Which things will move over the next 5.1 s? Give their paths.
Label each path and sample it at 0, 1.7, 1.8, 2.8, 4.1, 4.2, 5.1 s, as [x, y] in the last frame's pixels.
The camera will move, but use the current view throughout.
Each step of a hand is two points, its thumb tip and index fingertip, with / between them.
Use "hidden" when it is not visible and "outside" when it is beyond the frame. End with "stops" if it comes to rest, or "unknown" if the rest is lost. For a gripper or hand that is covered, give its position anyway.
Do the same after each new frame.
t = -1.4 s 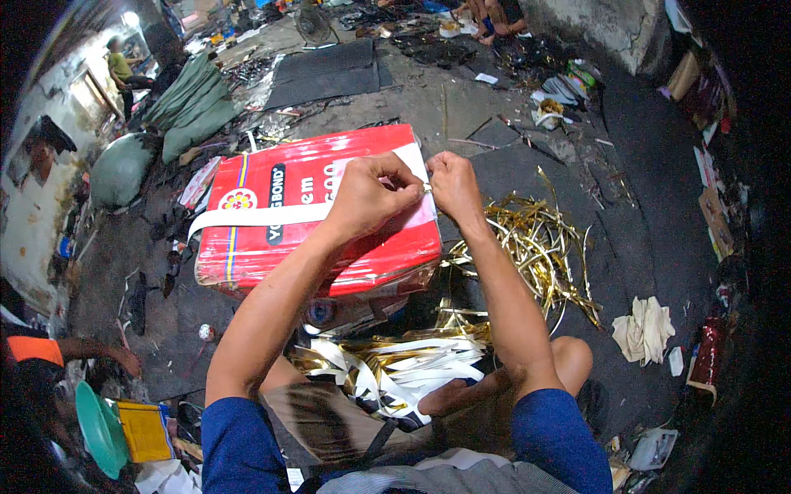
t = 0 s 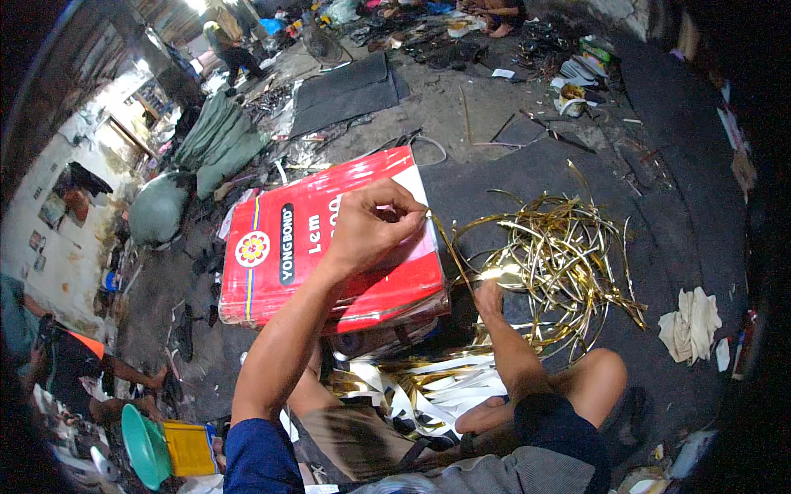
gold strip with white backing: [459, 261] [607, 259] [609, 266] hidden hidden hidden hidden
gold strip with white backing: hidden hidden hidden [258, 279] [297, 274] [297, 272] [306, 267]
left hand: [408, 216]/[406, 220] [412, 393]/[419, 386] [403, 397]/[407, 391] [315, 235]/[295, 199] [391, 237]/[385, 234] [391, 236]/[385, 234] [418, 213]/[414, 214]
right hand: [477, 287]/[479, 288] [580, 215]/[578, 225] [591, 198]/[590, 208] [380, 234]/[381, 218] [402, 229]/[409, 224] [403, 227]/[409, 223] [442, 182]/[439, 213]

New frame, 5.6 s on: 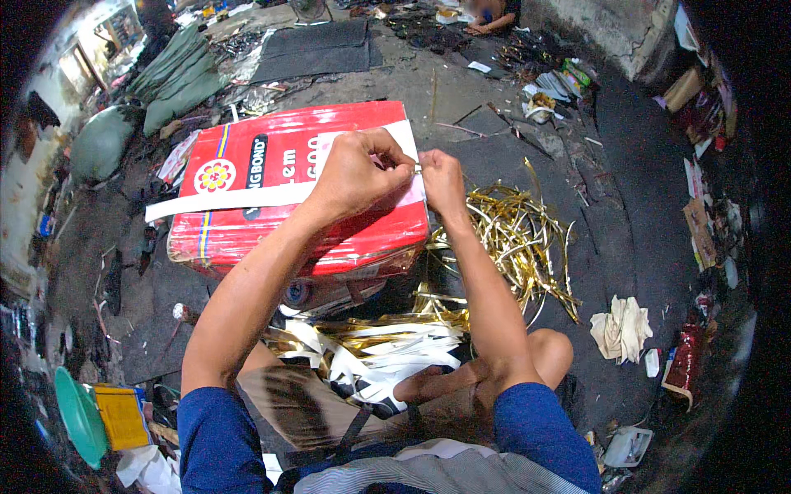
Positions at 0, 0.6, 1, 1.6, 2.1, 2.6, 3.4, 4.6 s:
gold strip with white backing: [284, 195] [423, 215] [417, 229] [434, 251] [481, 256] hidden hidden hidden
gold strip with white backing: hidden hidden hidden hidden hidden [392, 389] [249, 177] [267, 183]
left hand: [402, 166]/[399, 167] [412, 166]/[408, 170] [403, 169]/[399, 172] [417, 172]/[421, 166] [397, 360]/[400, 351] [399, 349]/[395, 351] [336, 160]/[333, 104] [387, 181]/[379, 171]
right hand: [419, 154]/[416, 164] [426, 240]/[428, 246] [425, 268]/[426, 271] [439, 273]/[443, 275] [496, 232]/[490, 238] [405, 364]/[389, 319] [381, 173]/[384, 140] [402, 175]/[406, 163]

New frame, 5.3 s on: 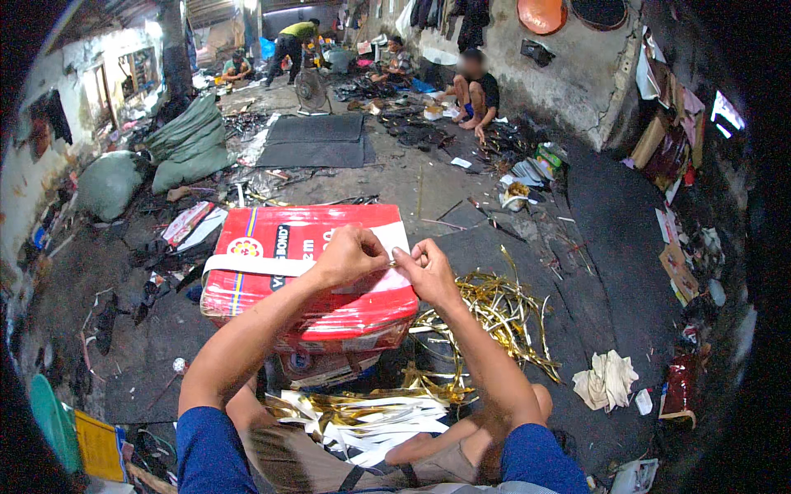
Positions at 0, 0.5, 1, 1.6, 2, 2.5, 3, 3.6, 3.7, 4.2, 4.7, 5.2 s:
gold strip with white backing: [290, 267] [296, 269] [296, 271] [397, 263] [397, 302] [441, 286] [585, 321] [504, 360] [503, 359] [485, 361] [477, 367] [471, 368]
left hand: [385, 258]/[380, 258] [400, 258]/[396, 258] [399, 256]/[395, 257] [394, 258]/[392, 260] [394, 259]/[391, 261] [388, 268]/[391, 267] [397, 270]/[394, 269] [394, 278]/[390, 274] [391, 278]/[389, 271] [394, 279]/[395, 274] [392, 280]/[387, 270] [392, 281]/[391, 276]
right hand: [395, 252]/[408, 255] [413, 251]/[419, 265] [402, 221]/[413, 233] [407, 285]/[406, 289] [406, 333]/[410, 336] [430, 335]/[428, 344] [593, 230]/[593, 224] [411, 262]/[421, 279] [409, 261]/[419, 278] stops

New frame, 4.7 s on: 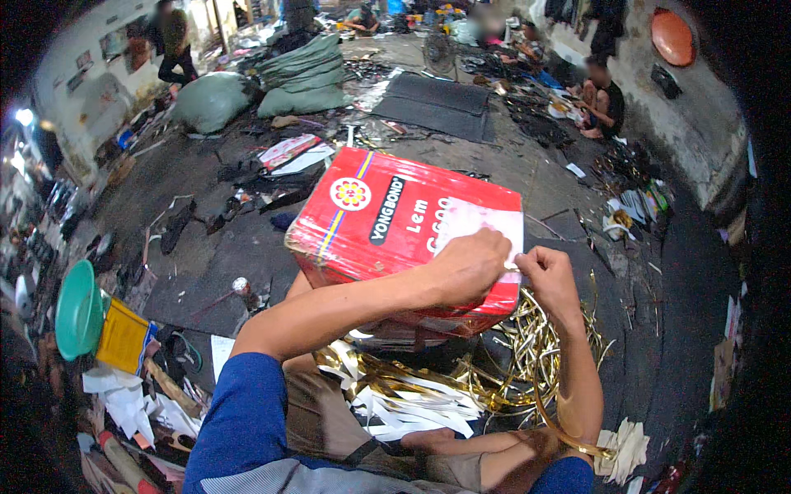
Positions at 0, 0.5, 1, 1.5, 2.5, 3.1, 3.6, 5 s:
gold strip with white backing: [539, 389] [533, 388] [532, 390] [556, 356] hidden hidden hidden hidden
gold strip with white backing: hidden hidden hidden hidden [358, 390] [384, 213] [389, 225] [396, 230]
left hand: [496, 269]/[494, 257] [497, 270]/[498, 265] [492, 273]/[499, 259] [510, 301]/[516, 260] [300, 338]/[294, 322] [446, 219]/[455, 178] [491, 253]/[489, 245] [515, 250]/[510, 248]
right hand: [517, 257]/[525, 274] [518, 252]/[526, 272] [522, 250]/[513, 260] [543, 243]/[547, 255] [389, 429]/[389, 420] [495, 249]/[499, 241] [504, 257]/[509, 249] [527, 249]/[529, 261]

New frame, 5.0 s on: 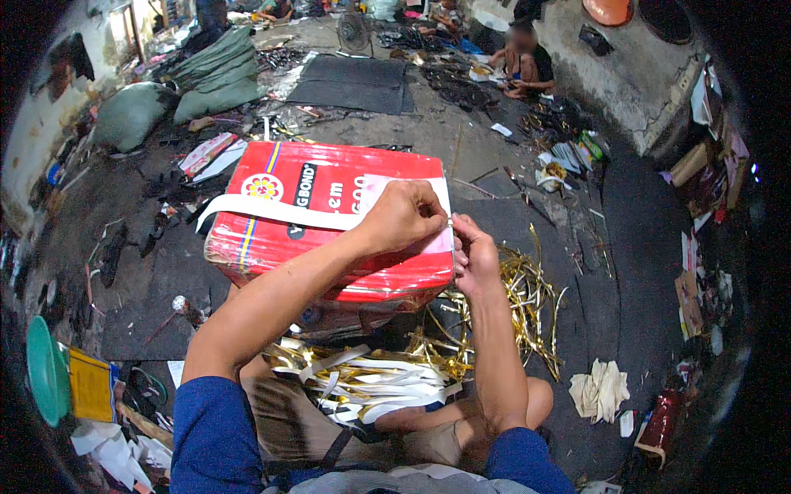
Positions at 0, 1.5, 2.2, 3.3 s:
gold strip with white backing: [315, 219] [428, 269] [429, 270] hidden
left hand: [441, 219]/[436, 218] [436, 217]/[434, 219] [426, 229]/[440, 222] [361, 434]/[360, 428]
right hand: [455, 215]/[459, 228] [426, 307]/[427, 309] [433, 316]/[434, 321] [361, 406]/[368, 353]

